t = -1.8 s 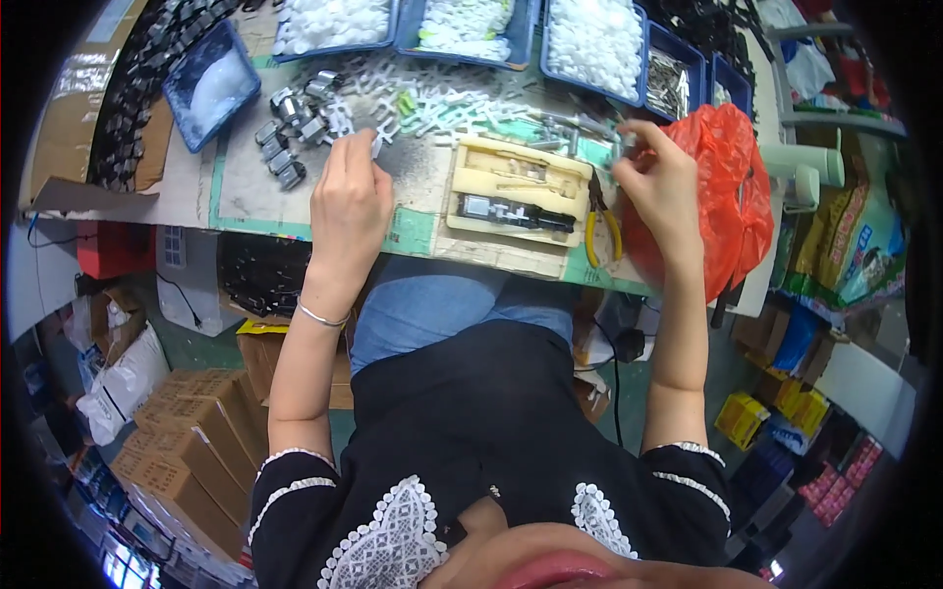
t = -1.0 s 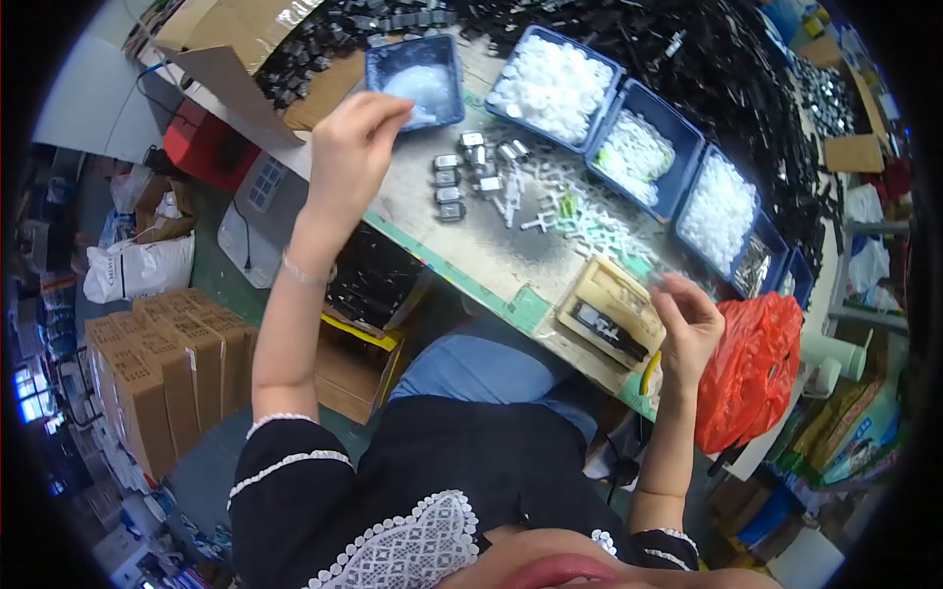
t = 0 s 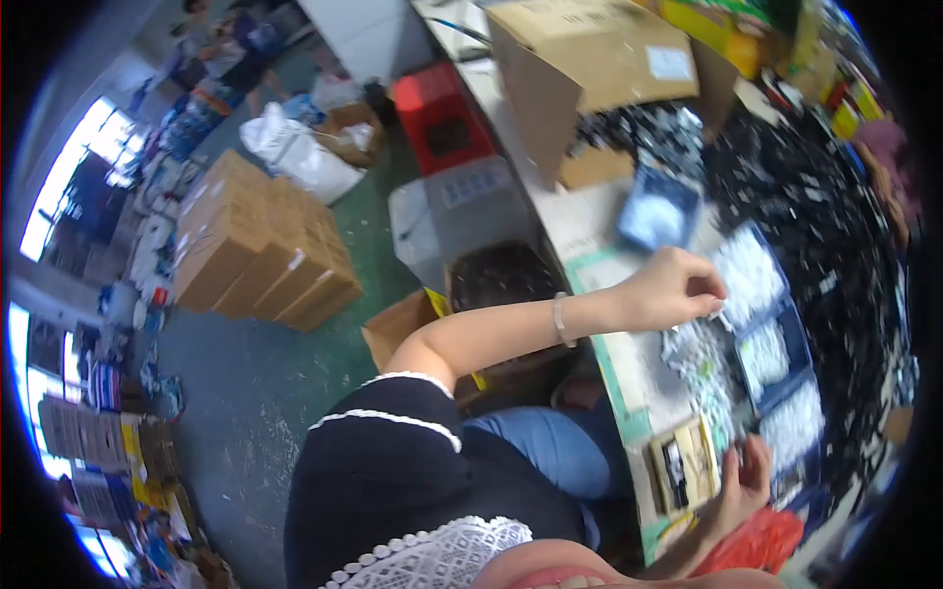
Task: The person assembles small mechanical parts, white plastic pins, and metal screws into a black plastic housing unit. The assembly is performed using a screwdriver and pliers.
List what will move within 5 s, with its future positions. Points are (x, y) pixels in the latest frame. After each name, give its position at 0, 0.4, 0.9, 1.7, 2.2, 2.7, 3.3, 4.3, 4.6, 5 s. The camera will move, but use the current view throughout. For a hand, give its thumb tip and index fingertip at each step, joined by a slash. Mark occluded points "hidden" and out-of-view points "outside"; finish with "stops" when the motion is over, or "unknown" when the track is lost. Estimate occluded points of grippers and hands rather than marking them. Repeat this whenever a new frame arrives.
yellow-handled pliers: (678, 524) (678, 524) (678, 524) (678, 524) (678, 524) (699, 514) stops
small hammer: outside outside outside outside outside outside outside outside outside (746, 582)
black plastic housing cover: hidden hidden hidden hidden hidden hidden hidden (727, 447) (677, 496) (704, 461)
white plastic forked pin: (722, 315) (714, 371) (697, 436) (671, 476) stops
gray damper cylinder: (724, 466) (722, 471) (710, 458) (677, 490) stops
left hand: (714, 307)/(715, 302) (711, 418)/(716, 413) (700, 430)/(704, 423) (648, 469)/(668, 469) (648, 469)/(672, 469) (708, 194)/(705, 174) (731, 188)/(716, 179) (677, 367)/(691, 356) (646, 481)/(675, 479) (676, 444)/(701, 438)
right hand: (728, 457)/(746, 441) (705, 474)/(729, 459) (695, 480)/(717, 468) (660, 508)/(678, 500) (667, 508)/(684, 501) (691, 516)/(707, 513) (690, 503)/(698, 499) (712, 461)/(740, 445) (650, 497)/(680, 489) (761, 572)/(762, 572)

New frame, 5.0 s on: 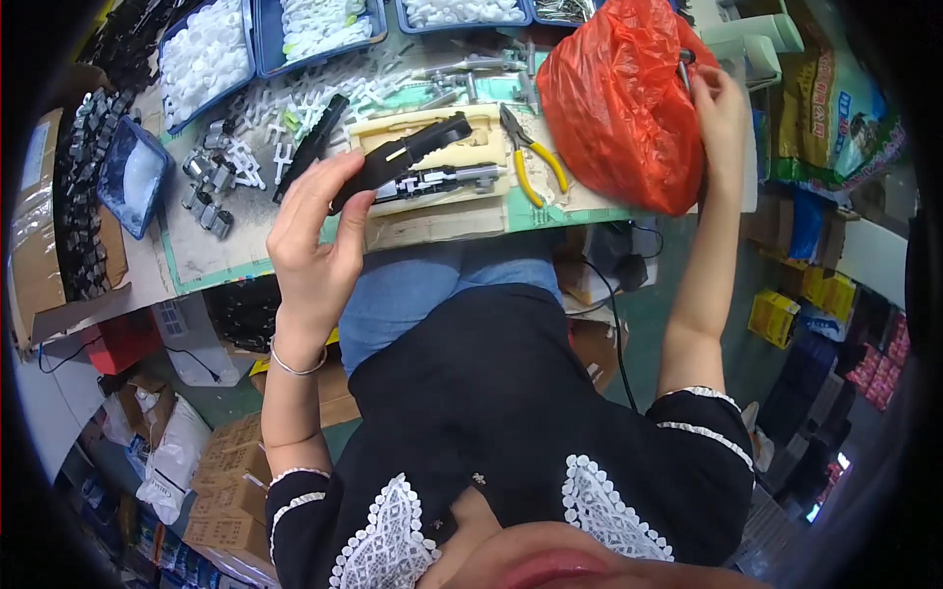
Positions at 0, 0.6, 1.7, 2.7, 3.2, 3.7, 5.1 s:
yellow-handled pliers: (528, 152) (528, 152) (528, 152) (528, 152) (528, 152) (528, 152) (464, 196)
small hammer: (693, 88) (752, 91) (537, 169) (396, 203) (479, 80) (698, 82) (695, 132)
black plastic housing cover: (401, 156) (441, 180) (452, 177) (380, 200) (380, 200) (455, 181) (393, 178)
left hand: (363, 197)/(356, 163) (411, 203)/(421, 171) (426, 200)/(424, 176) (448, 245)/(447, 239) (433, 239)/(436, 234) (431, 201)/(428, 170) (401, 184)/(387, 152)
right hand: (691, 68)/(691, 66) (746, 79)/(747, 73) (534, 182)/(533, 166) (411, 213)/(403, 180) (496, 96)/(498, 70) (696, 93)/(691, 79) (468, 244)/(487, 240)

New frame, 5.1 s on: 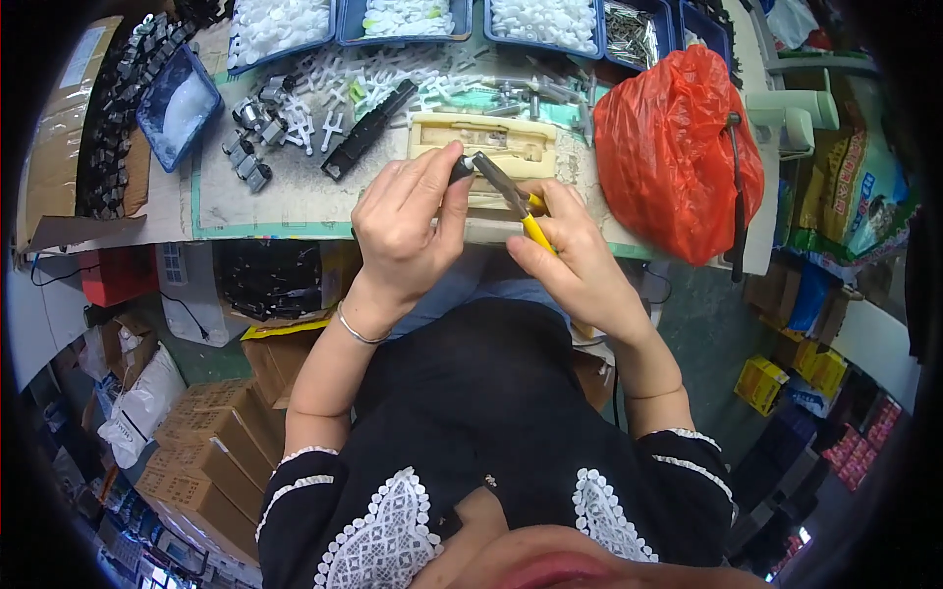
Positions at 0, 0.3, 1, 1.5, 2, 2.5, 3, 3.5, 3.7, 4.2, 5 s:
yellow-handled pliers: (519, 203) (518, 245) (573, 167) stops
black plastic housing cover: (460, 168) (449, 227) hidden hidden hidden hidden hidden hidden hidden hidden hidden
black plastic housing base: hidden hidden hidden hidden outside (623, 115) (458, 182) (477, 184) stops
small metal magnet block: hidden hidden hidden hidden hidden hidden hidden (297, 130) (436, 180) stops
left hand: (460, 177)/(458, 142) (451, 231)/(465, 211) (333, 356)/(328, 354) (334, 344)/(329, 331) (351, 314)/(349, 304) (396, 178)/(396, 150) (281, 139)/(281, 116) (315, 144)/(300, 123) (435, 178)/(423, 175) (436, 151)/(435, 139) (518, 35)/(509, 34)
right hand: (512, 250)/(527, 251) (517, 274)/(537, 271) (582, 190)/(600, 175) outside outside (599, 124)/(613, 111) (478, 197)/(476, 188) (516, 203)/(521, 191) (510, 207)/(519, 195) (600, 99)/(600, 89) (618, 32)/(615, 29)

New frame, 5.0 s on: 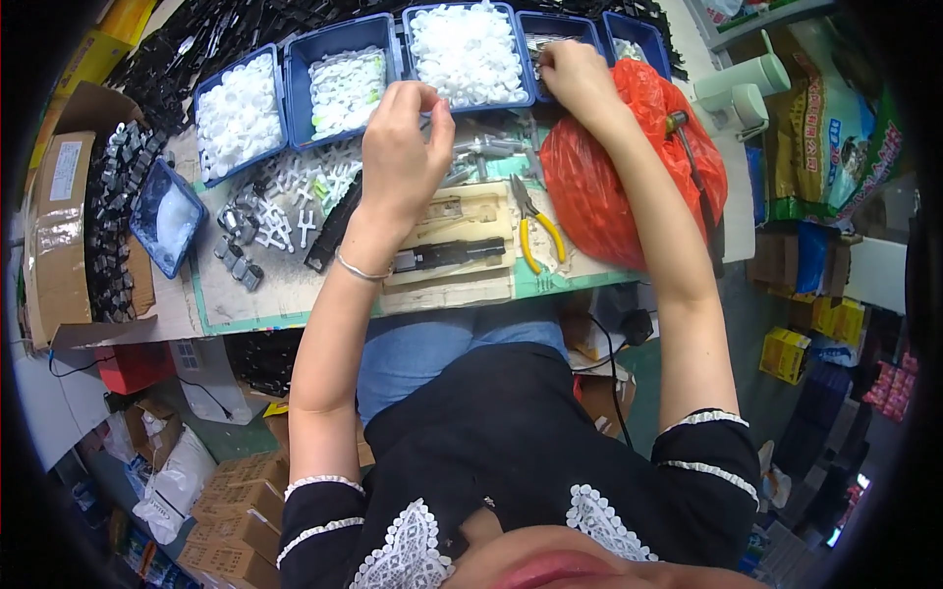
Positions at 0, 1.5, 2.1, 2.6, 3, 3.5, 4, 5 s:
small white plastic piece: hidden hidden hidden hidden (335, 113) (437, 216) (462, 315) (431, 256)
small metal pin: hidden hidden hidden hidden (531, 73) (451, 220) (468, 318) hidden
left hand: (446, 106)/(438, 107) (425, 284)/(419, 272) (434, 258)/(415, 253) (330, 113)/(323, 114) (345, 113)/(339, 114) (429, 226)/(432, 221) (452, 329)/(453, 319) (454, 297)/(447, 268)
right hand: (549, 64)/(546, 60) (443, 256)/(441, 249) (549, 62)/(555, 53) (557, 57)/(555, 54) (541, 84)/(532, 74) (463, 233)/(486, 228) (476, 318)/(467, 308) (458, 268)/(453, 259)

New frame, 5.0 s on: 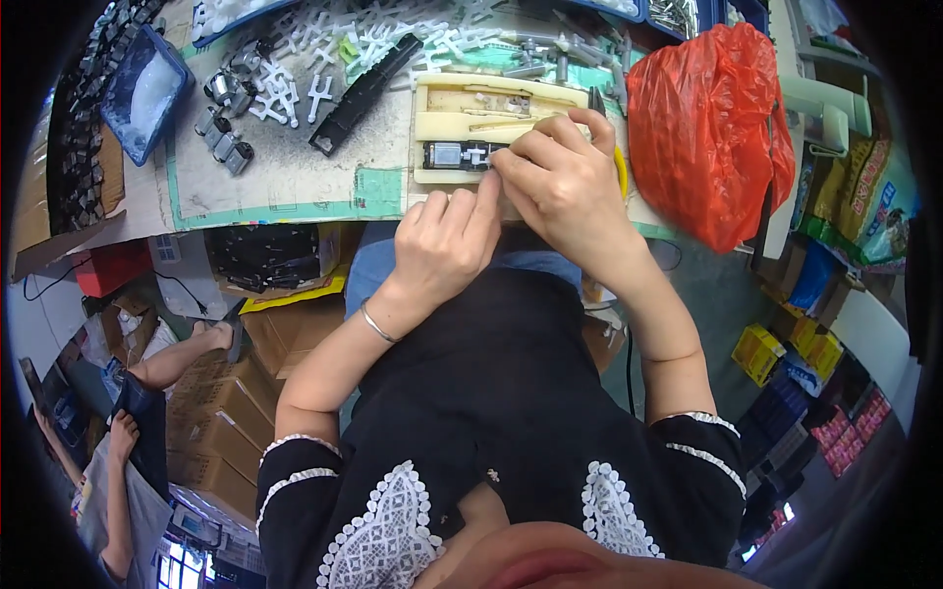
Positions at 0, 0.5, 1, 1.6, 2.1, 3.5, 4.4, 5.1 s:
small white plastic cap: hidden hidden hidden hidden hidden (407, 106) (501, 237) (498, 156)
left hand: (489, 208)/(492, 173) (439, 173)/(446, 141) (411, 110)/(407, 94) (271, 50)/(271, 31) outside (406, 114)/(440, 102) (488, 214)/(501, 211) (472, 191)/(480, 163)
right hand: (508, 176)/(506, 165) (505, 180)/(503, 168) (709, 20)/(710, 12) outside outside (523, 184)/(559, 185) (521, 238)/(521, 222) (519, 168)/(525, 163)

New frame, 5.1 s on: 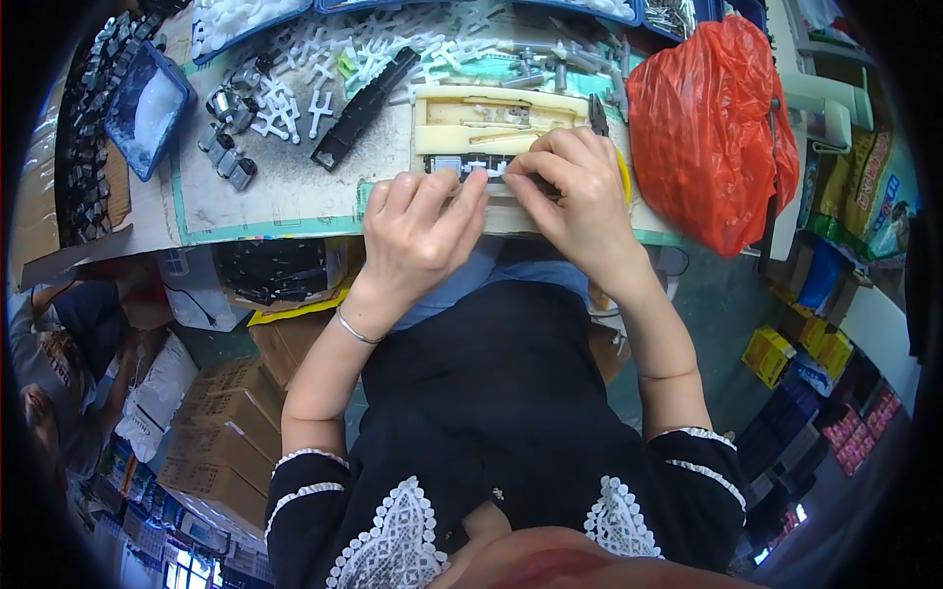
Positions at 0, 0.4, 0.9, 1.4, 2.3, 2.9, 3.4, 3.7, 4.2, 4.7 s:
white plastic forked pin: hidden hidden hidden hidden (352, 127) (396, 182) (377, 198) (333, 188) (276, 177) (234, 170)
gray damper cylinder: hidden hidden hidden hidden (577, 86) (436, 140) (441, 149) (458, 171) (518, 128) (552, 84)
left hand: (473, 203)/(480, 176) (491, 212)/(496, 180) (488, 223)/(502, 185) (290, 130)/(287, 117) (328, 114)/(336, 94) (447, 156)/(432, 118) (424, 156)/(428, 122) (438, 177)/(452, 137) (392, 150)/(386, 103) (258, 162)/(235, 145)
right hand: (519, 179)/(524, 173) (526, 172)/(519, 155) (526, 185)/(522, 168) (703, 82)/(703, 67) (581, 101)/(573, 85) (470, 138)/(452, 115) (467, 169)/(450, 130) (487, 180)/(471, 143) (540, 137)/(528, 111) (552, 105)/(557, 71)

